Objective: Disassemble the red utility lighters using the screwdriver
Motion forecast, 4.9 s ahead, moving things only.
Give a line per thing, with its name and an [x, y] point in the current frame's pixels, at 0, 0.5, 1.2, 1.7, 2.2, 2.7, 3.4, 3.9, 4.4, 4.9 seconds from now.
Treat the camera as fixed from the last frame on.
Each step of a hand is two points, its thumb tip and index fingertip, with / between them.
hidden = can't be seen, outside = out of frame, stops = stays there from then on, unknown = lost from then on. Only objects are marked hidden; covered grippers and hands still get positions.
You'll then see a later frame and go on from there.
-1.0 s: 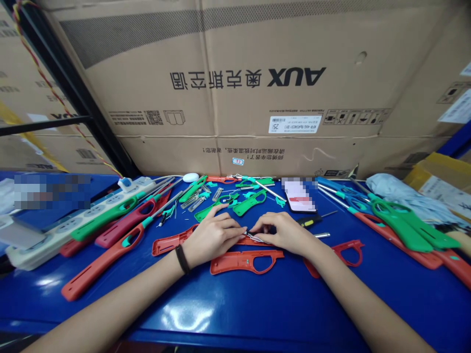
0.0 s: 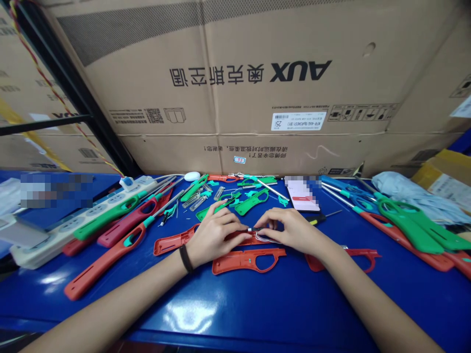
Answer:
opened red utility lighter with metal barrel: [252, 239] [252, 237] [252, 239] [252, 232] [252, 230] [251, 230] [253, 232] [252, 231] [250, 232] [249, 233]
left hand: [249, 235]/[249, 232] [254, 247]/[251, 233] [252, 246]/[251, 240] [245, 238]/[244, 230] [244, 237]/[244, 226] [245, 237]/[246, 226] [246, 238]/[255, 236] [246, 236]/[254, 236] [240, 242]/[249, 232] [245, 242]/[251, 235]
right hand: [259, 232]/[256, 231] [260, 232]/[255, 232] [261, 234]/[253, 236] [269, 242]/[271, 234] [274, 231]/[270, 233] [268, 234]/[263, 233] [271, 236]/[264, 237] [259, 235]/[257, 233] [254, 237]/[257, 235] [254, 238]/[256, 236]

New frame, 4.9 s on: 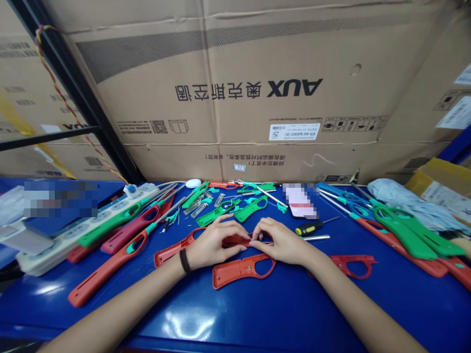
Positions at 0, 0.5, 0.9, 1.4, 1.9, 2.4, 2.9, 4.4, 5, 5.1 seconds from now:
clear lighter fuel tank: hidden hidden [199, 206] [237, 226] [238, 230] stops
left hand: [245, 248]/[251, 241] [228, 216]/[229, 217] [201, 209]/[194, 210] [234, 228]/[241, 222] [236, 232]/[243, 226] stops
right hand: [253, 244]/[256, 242] [253, 241]/[254, 243] [254, 243]/[252, 243] [257, 235]/[256, 235] [257, 232]/[257, 232] stops

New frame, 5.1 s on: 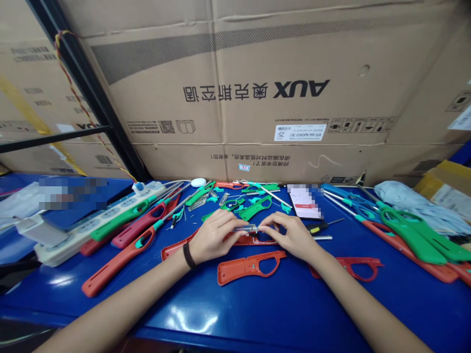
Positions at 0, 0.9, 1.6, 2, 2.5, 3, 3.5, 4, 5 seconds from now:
clear lighter fuel tank: [245, 228] [245, 229] [236, 236] [236, 234] [237, 235] [237, 235] [238, 236] [239, 237] hidden
left hand: [243, 232]/[248, 225] [243, 231]/[249, 224] [238, 240]/[244, 237] [236, 238]/[241, 234] [238, 242]/[247, 242] [243, 239]/[243, 239] [244, 239]/[243, 238] [240, 241]/[247, 238] [255, 250]/[266, 244]
right hand: [261, 228]/[261, 230] [263, 230]/[262, 231] [257, 239]/[254, 240] [258, 237]/[256, 238] [255, 244]/[245, 240] [254, 240]/[248, 233] [253, 241]/[248, 234] [263, 228]/[259, 228] [269, 243]/[267, 242]

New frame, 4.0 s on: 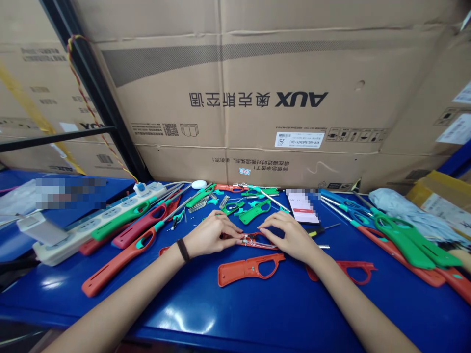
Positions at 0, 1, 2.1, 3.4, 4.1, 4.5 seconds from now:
opened red utility lighter with metal barrel: [252, 241] [260, 242] [262, 243] [255, 244] stops
teal lighter trigger: hidden hidden hidden [237, 212] [256, 229] [258, 234]
left hand: [240, 243]/[247, 241] [255, 252]/[265, 247] [253, 246]/[262, 248] [236, 217]/[239, 212] [250, 233]/[249, 232] [250, 234]/[254, 234]
right hand: [263, 231]/[259, 231] [269, 246]/[266, 245] [271, 242]/[269, 243] [283, 213]/[279, 213] [264, 238]/[256, 224] [261, 241]/[255, 232]

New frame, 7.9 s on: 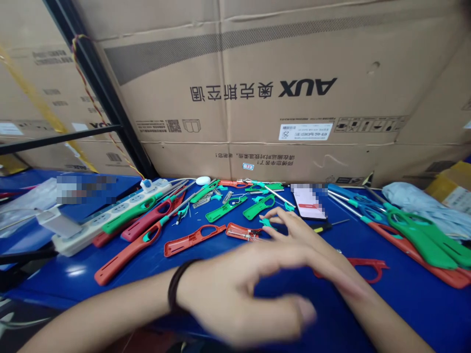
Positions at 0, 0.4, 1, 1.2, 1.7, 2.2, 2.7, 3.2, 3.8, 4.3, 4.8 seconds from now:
teal lighter trigger: [266, 224] [266, 231] [265, 236] [265, 237] [263, 237] [264, 237] [262, 234] stops
left hand: [270, 251]/[280, 246] [256, 247]/[256, 232] [256, 244]/[258, 244] [257, 244]/[258, 243] [255, 242]/[260, 243] [256, 242]/[263, 243] [259, 246]/[254, 236] [260, 245]/[259, 232] stops
right hand: [268, 230]/[265, 222] [266, 236]/[265, 228] [272, 241]/[262, 229] [273, 241]/[262, 233] [271, 239]/[261, 237] [271, 238]/[262, 235] [272, 238]/[264, 237] [271, 236]/[265, 238] [274, 235]/[266, 240] [276, 237]/[268, 241] [270, 237]/[265, 238]

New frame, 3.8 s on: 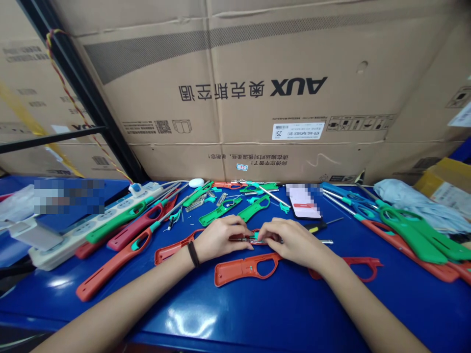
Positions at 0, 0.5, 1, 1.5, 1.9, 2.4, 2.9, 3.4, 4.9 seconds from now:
red lighter casing half: [247, 267] [247, 267] [247, 267] [247, 267] [247, 267] [247, 267] [247, 267] [244, 267] [246, 230]
left hand: [254, 248]/[254, 238] [255, 249]/[254, 236] [254, 249]/[255, 237] [255, 250]/[255, 233] [255, 249]/[256, 236] [255, 246]/[259, 238] [249, 245]/[256, 234] [253, 253]/[266, 240] [250, 231]/[253, 226]
right hand: [269, 238]/[261, 243] [271, 239]/[263, 245] [265, 239]/[260, 241] [263, 237]/[258, 238] [262, 237]/[258, 239] [262, 238]/[259, 234] [268, 216]/[266, 222] [272, 212]/[270, 218] [280, 238]/[279, 239]

